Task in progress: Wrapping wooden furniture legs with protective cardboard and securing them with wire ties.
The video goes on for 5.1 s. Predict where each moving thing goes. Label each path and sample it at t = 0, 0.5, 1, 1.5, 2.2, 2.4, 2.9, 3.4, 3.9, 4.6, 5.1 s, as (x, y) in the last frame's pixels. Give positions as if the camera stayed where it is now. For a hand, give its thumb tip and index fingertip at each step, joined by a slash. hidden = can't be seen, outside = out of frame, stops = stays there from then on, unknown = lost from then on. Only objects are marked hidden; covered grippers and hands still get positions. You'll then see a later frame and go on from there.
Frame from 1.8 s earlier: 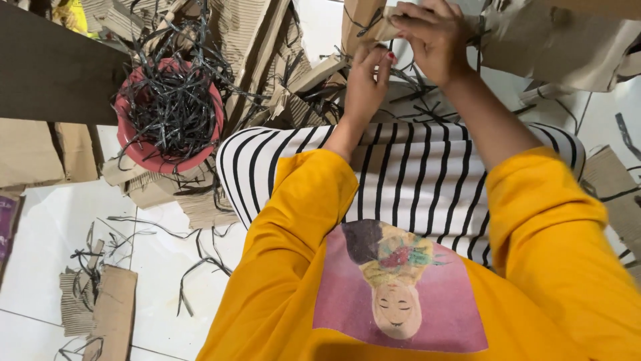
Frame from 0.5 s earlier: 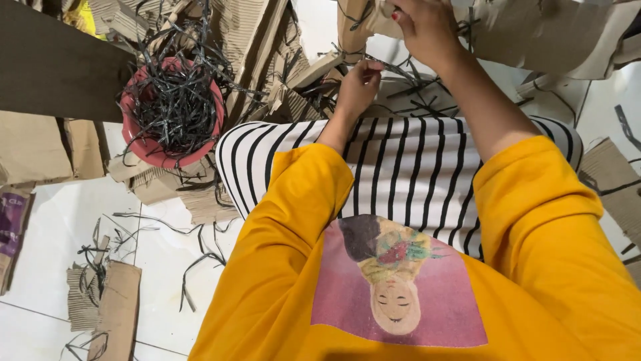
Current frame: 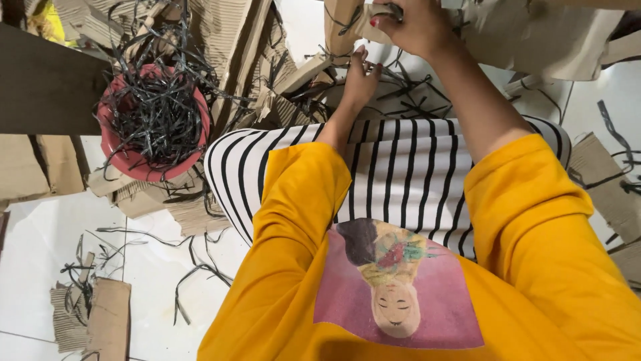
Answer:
black plastic tie strip: (367, 55) (379, 53) (378, 52) (386, 22) (394, 27) (381, 26) (379, 14) (382, 32) (385, 38) (384, 39) (386, 33)
left hand: (379, 62)/(364, 45) (377, 59)/(390, 59) (367, 74)/(377, 81) (376, 33)/(382, 19) (377, 32)/(383, 22) (377, 29)/(380, 21) (377, 39)/(374, 10) (393, 48)/(398, 43) (383, 50)/(382, 46) (374, 47)/(383, 44) (358, 71)/(377, 70)
right hand: (376, 19)/(379, 5) (375, 21)/(375, 5) (382, 27)/(374, 6) (392, 28)/(388, 18) (382, 31)/(385, 14) (383, 28)/(388, 18) (390, 26)/(386, 32) (397, 31)/(390, 34) (396, 31)/(388, 33) (395, 31)/(388, 33) outside/(404, 15)

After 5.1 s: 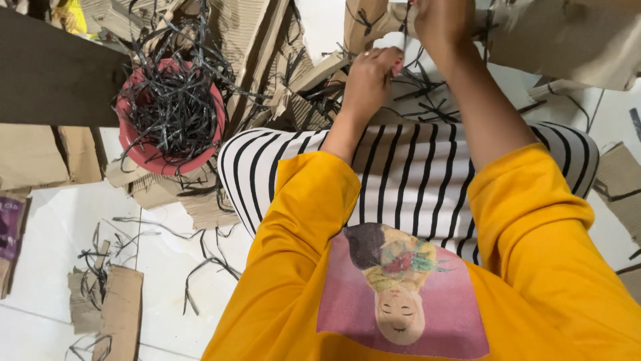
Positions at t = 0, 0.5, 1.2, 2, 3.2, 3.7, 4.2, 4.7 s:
black plastic tie strip: (406, 30) (403, 14) (400, 6) (404, 22) (408, 16) (399, 22) hidden hidden
left hand: (375, 70)/(394, 69) (402, 26)/(405, 15) (397, 26)/(416, 15) (401, 25)/(404, 11) (411, 27)/(395, 25) (394, 34)/(381, 33) (398, 94)/(389, 91) (400, 154)/(396, 154)

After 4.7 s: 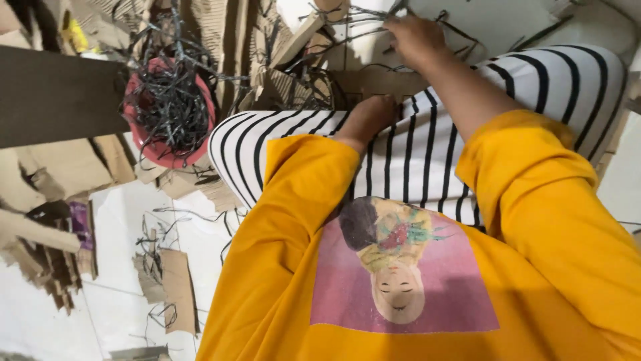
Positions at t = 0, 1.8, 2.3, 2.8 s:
black plastic tie strip: hidden outside outside (527, 3)
left hand: (397, 109)/(394, 110) (531, 13)/(537, 15) (527, 21)/outside (529, 24)/(533, 18)

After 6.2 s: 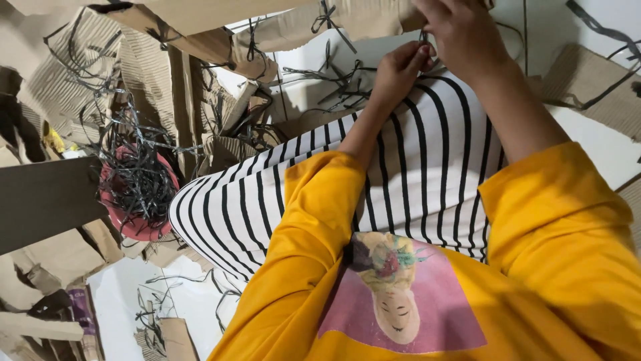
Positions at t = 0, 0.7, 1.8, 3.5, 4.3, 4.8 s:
black plastic tie strip: (424, 42) (439, 36) (443, 31) (463, 21) (456, 37) hidden
brown cardboard wrapping sheet: (386, 18) outside (446, 0) outside outside (432, 4)
left hand: (425, 51)/(432, 56) (420, 12)/(421, 5) outside outside (346, 17)/(358, 13) outside
right hand: (429, 17)/outside (434, 30)/(424, 23) (452, 46)/(449, 42) (470, 5)/(476, 6) (441, 15)/(449, 5) (443, 18)/(469, 9)

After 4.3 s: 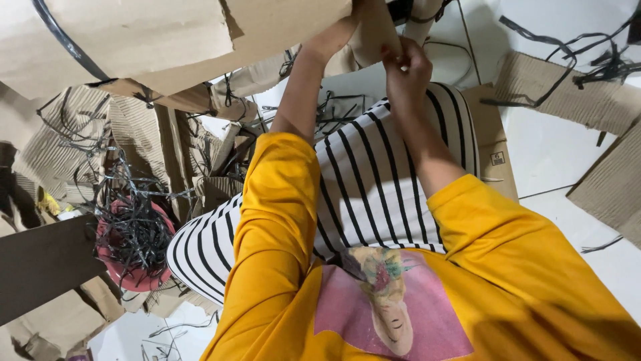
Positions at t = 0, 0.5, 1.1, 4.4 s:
black plastic tie strip: (403, 64) hidden hidden (395, 75)
brown cardboard wrapping sheet: (375, 35) (375, 41) (375, 43) (357, 44)
left hand: (302, 61)/(312, 56) (363, 13)/(376, 14) (354, 24)/(372, 26) (391, 76)/(395, 79)
right hand: (385, 48)/(391, 39) (388, 50)/(409, 40) (393, 37)/(403, 19) (380, 34)/(371, 11)

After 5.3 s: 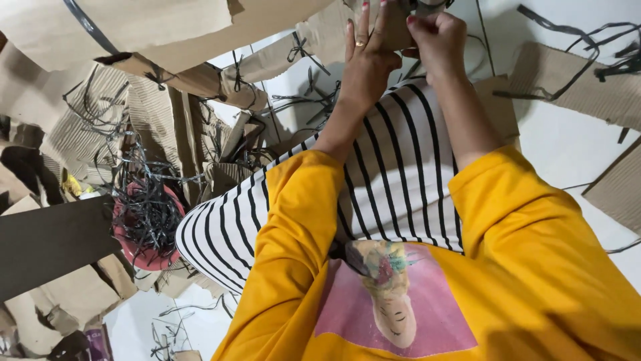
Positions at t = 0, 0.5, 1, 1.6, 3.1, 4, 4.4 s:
black plastic tie strip: (413, 12) (407, 33) (408, 12) (402, 36) (409, 16) (403, 30) (403, 31)
left hand: (401, 60)/(402, 71) (403, 56)/(407, 65) (398, 48)/(398, 54) (393, 61)/(393, 67) (394, 56)/(393, 66) (390, 59)/(389, 65) (400, 41)/(398, 46)
right hand: (408, 19)/(409, 23) (409, 21)/(405, 30) (405, 16)/(420, 43) (403, 25)/(404, 24) (411, 13)/(418, 42) (413, 11)/(416, 34) (417, 41)/(411, 26)

